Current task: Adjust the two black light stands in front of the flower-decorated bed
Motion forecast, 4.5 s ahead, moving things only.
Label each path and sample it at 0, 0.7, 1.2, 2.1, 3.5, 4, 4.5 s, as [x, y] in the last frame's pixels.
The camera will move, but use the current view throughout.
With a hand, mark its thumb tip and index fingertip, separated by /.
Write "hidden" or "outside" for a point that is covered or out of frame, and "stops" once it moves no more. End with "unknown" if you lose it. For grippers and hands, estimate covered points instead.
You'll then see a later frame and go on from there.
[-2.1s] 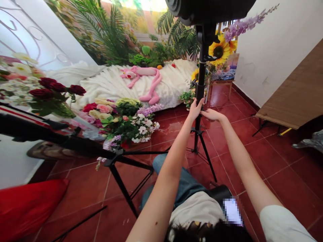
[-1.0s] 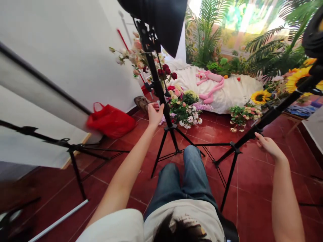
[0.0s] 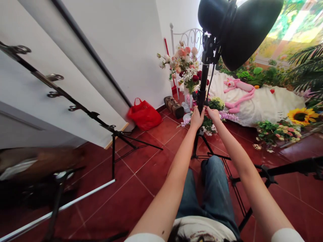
right hand: [205, 105]/[204, 111] [204, 108]/[198, 112] [203, 105]/[205, 110] [191, 109]/[197, 103] [206, 105]/[203, 106] [202, 104]/[206, 105] [204, 107]/[204, 105]

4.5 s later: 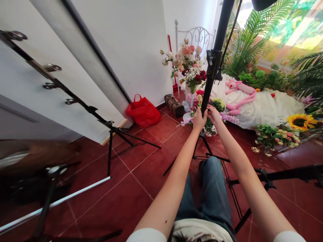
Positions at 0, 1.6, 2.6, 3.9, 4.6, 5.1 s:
black light stand with dome reflector lamp: [206, 98] [208, 103] [224, 110] [254, 119] stops
black light stand with boxy LED studio light: [295, 173] [295, 173] [295, 173] outside outside outside
left hand: [207, 110]/[204, 110] [207, 110]/[204, 109] [208, 114]/[202, 116] outside outside outside
right hand: [208, 107]/[207, 106] [205, 102]/[210, 108] [253, 169]/[248, 165] [318, 175]/[318, 186] outside outside

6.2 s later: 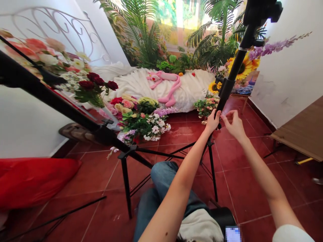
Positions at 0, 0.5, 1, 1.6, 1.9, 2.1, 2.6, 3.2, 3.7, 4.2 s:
black light stand with boxy LED studio light: [222, 102] [224, 100] [223, 103] [222, 103] [222, 104] [223, 103] [223, 104] [223, 104] [224, 106] [195, 136]
left hand: [220, 110]/[220, 115] [220, 110]/[220, 116] [220, 110]/[220, 116] [220, 110]/[220, 116] [221, 109]/[220, 116] [221, 109]/[220, 116] [221, 110]/[220, 117] [221, 110]/[220, 117] [216, 120]/[216, 119] [135, 139]/[136, 141]
right hand: [222, 115]/[226, 114] [220, 124]/[220, 131] [221, 129]/[220, 136] [220, 124]/[222, 130] [222, 121]/[217, 130] [223, 122]/[217, 129] [221, 125]/[222, 132] [212, 124]/[220, 128] [216, 120]/[220, 136] [216, 121]/[220, 135]

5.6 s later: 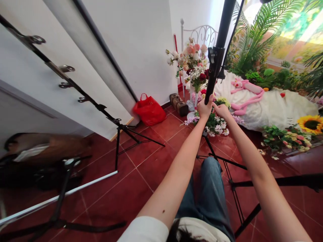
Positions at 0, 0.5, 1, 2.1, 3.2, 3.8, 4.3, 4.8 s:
black light stand with dome reflector lamp: [209, 91] [209, 91] [209, 91] [208, 95] [208, 101] stops
left hand: [212, 94]/[212, 104] [212, 94]/[212, 103] [212, 94]/[212, 103] [212, 97]/[210, 102] [212, 114]/[206, 111] stops
right hand: [210, 103]/[213, 113] [207, 103]/[210, 112] [211, 105]/[210, 110] [201, 74]/[208, 72] [208, 114]/[207, 109] [210, 104]/[213, 106] [208, 104]/[214, 106] [208, 106]/[210, 107]

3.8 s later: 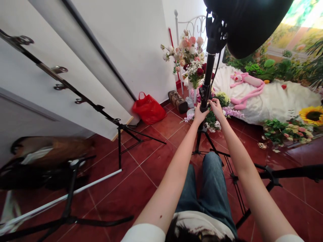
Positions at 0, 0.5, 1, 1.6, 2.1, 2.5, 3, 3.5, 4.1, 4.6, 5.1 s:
black light stand with dome reflector lamp: [205, 96] [205, 96] [205, 97] [205, 96] [205, 96] [204, 96] [205, 96] [205, 97] [205, 97] [204, 105] [204, 105]
black light stand with boxy LED studio light: [300, 172] [300, 172] [300, 172] [300, 172] [300, 172] [300, 172] [300, 172] [300, 172] [300, 172] [300, 172] outside
left hand: [209, 110]/[205, 106] [210, 110]/[203, 105] [210, 110]/[203, 106] [209, 110]/[203, 106] [210, 109]/[205, 105] [210, 110]/[205, 106] [209, 109]/[204, 106] [209, 110]/[204, 107] [210, 110]/[204, 106] [254, 129]/[253, 129] outside
right hand: [207, 99]/[211, 101] [205, 99]/[212, 100] [206, 101]/[208, 101] [210, 97]/[207, 102] [215, 99]/[209, 104] [213, 99]/[206, 102] [214, 99]/[213, 107] [215, 112]/[216, 117] [264, 184]/[264, 187] [300, 186]/[293, 184] outside

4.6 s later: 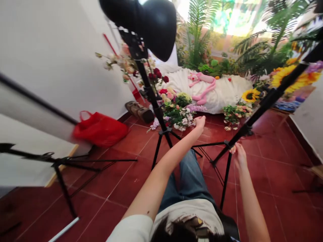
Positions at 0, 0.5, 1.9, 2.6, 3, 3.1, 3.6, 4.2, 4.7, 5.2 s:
left hand: [206, 116]/[205, 115] [270, 115]/[261, 119] [262, 117]/[257, 120] [257, 126]/[253, 123] [256, 126]/[253, 123] [256, 125]/[254, 123] [259, 126]/[254, 124] [261, 126]/[254, 125] [260, 126]/[254, 125] [209, 151]/[208, 152]
right hand: [237, 144]/[236, 145] [256, 129]/[252, 134] [268, 88]/[289, 80] [260, 97]/[254, 99] [259, 98]/[253, 100] [260, 98]/[253, 100] [258, 122]/[261, 122] [251, 131]/[250, 141] [255, 129]/[248, 138] [255, 130]/[252, 141]

